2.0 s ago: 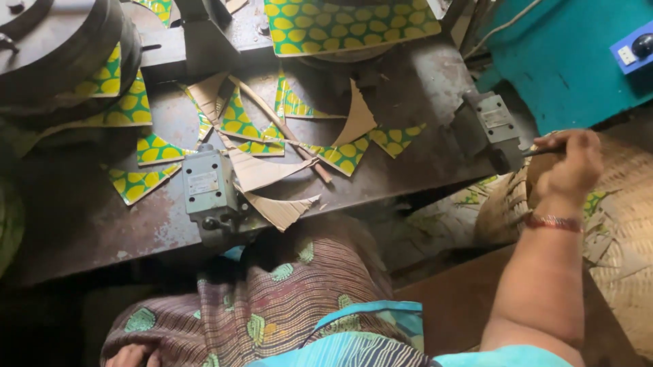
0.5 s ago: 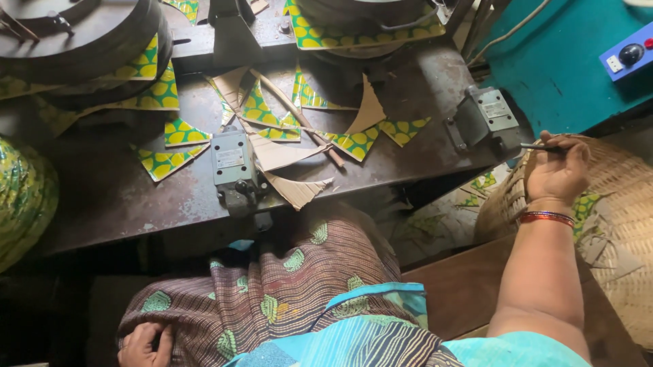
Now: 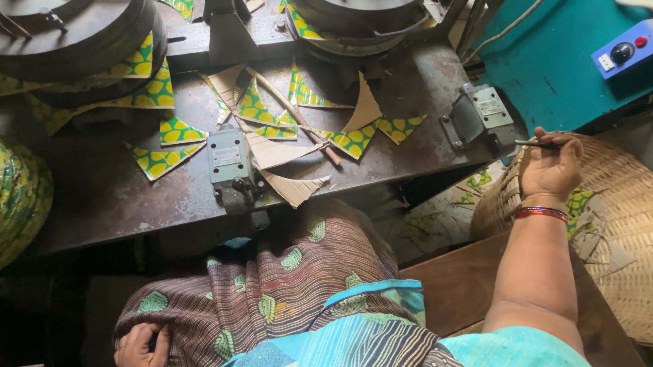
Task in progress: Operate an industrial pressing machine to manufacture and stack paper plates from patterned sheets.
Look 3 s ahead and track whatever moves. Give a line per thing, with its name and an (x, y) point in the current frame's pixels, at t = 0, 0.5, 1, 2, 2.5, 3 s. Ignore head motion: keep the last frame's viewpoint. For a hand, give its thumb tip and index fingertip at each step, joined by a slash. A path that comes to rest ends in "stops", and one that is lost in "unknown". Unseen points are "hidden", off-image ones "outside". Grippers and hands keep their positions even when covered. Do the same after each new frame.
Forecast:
left hand: (167, 329)/(160, 328) (165, 330)/(158, 327) (164, 340)/(157, 337) (169, 334)/(161, 329) (159, 362)/(154, 359) outside
right hand: (576, 140)/(561, 142) (576, 139)/(560, 141) (563, 89)/(540, 104) (582, 123)/(566, 121) unknown

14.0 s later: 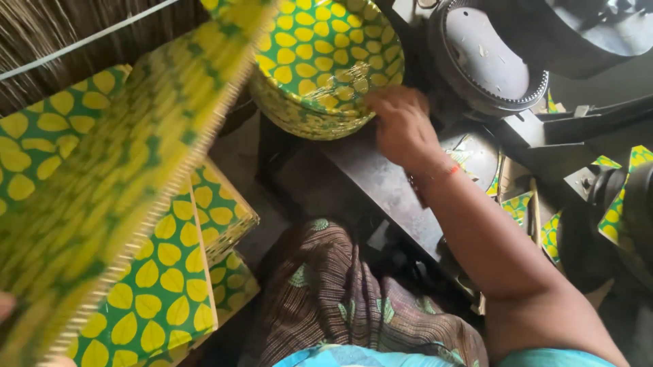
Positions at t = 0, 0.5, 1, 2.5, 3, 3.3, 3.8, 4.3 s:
green and yellow leaf-patterned sheet: hidden hidden (413, 260) (484, 48) (517, 66) (482, 54) (477, 57) (476, 58)
leaf-patterned paper plates with an untrimmed corner: (326, 53) (350, 40) stops
right hand: (383, 122)/(365, 103) (461, 259)/(500, 232) (573, 321)/(565, 296) (493, 119)/(488, 86) (512, 125)/(513, 92) (495, 116)/(486, 92) (499, 120)/(494, 99) (500, 124)/(494, 102)

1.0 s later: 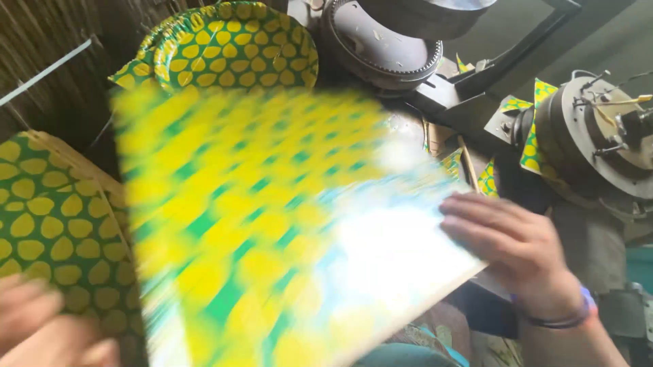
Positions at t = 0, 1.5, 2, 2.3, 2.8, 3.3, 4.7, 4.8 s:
green and yellow leaf-patterned sheet: (291, 219) (349, 23) (398, 37) (369, 34) (366, 37) (365, 37) (411, 65) (411, 65)
black valve lever: hidden (432, 228) (432, 228) (432, 228) (432, 228) (432, 228) (408, 260) (410, 261)
left hand: (97, 293)/(59, 279) (287, 269)/(288, 264) (284, 269)/(285, 264) (280, 268)/(282, 262) (280, 266)/(281, 260) (280, 268)/(281, 263) (270, 260)/(274, 255) (248, 259)/(249, 252)
right hand: (463, 240)/(446, 220) (388, 91)/(374, 64) (418, 95)/(409, 66) (402, 90)/(389, 72) (406, 93)/(395, 76) (407, 96)/(396, 78) (390, 278)/(389, 258) (397, 272)/(395, 257)

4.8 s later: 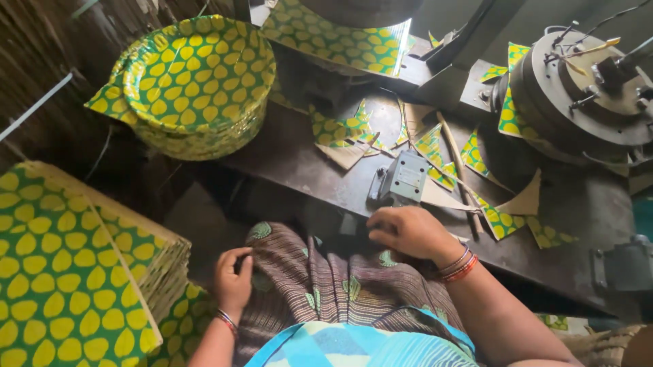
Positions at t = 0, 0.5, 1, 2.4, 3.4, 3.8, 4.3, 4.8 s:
black valve lever: (384, 226) (392, 227) (390, 228) (386, 217) (407, 211) (407, 211) (400, 228) (412, 209)
left hand: (248, 258)/(249, 251) (229, 280)/(227, 275) (221, 288)/(221, 277) (226, 289)/(223, 275) (228, 298)/(222, 283) (233, 288)/(231, 278) (234, 259)/(236, 251) (246, 150)/(228, 132)
right hand: (374, 238)/(373, 226) (380, 239)/(379, 225) (377, 240)/(376, 226) (372, 227)/(372, 216) (403, 149)/(409, 143) (393, 197)/(393, 189) (382, 236)/(384, 227) (405, 184)/(408, 180)

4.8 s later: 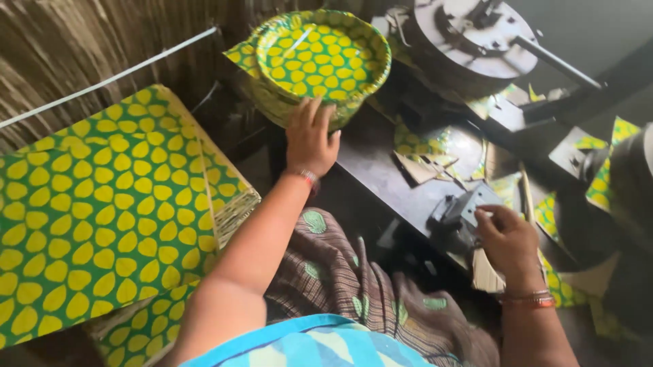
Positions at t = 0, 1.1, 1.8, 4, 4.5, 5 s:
leaf-patterned paper plates with an untrimmed corner: (321, 58) (488, 190) (543, 254) (345, 60) (358, 91) (358, 91)
left hand: (339, 131)/(333, 109) (437, 247)/(431, 187) (432, 209)/(432, 182) (331, 111)/(332, 81) (375, 217)/(386, 201) (553, 250)/(561, 239)
right hand: (473, 218)/(476, 215) (558, 245)/(569, 232) (605, 307)/(623, 292) outside outside outside

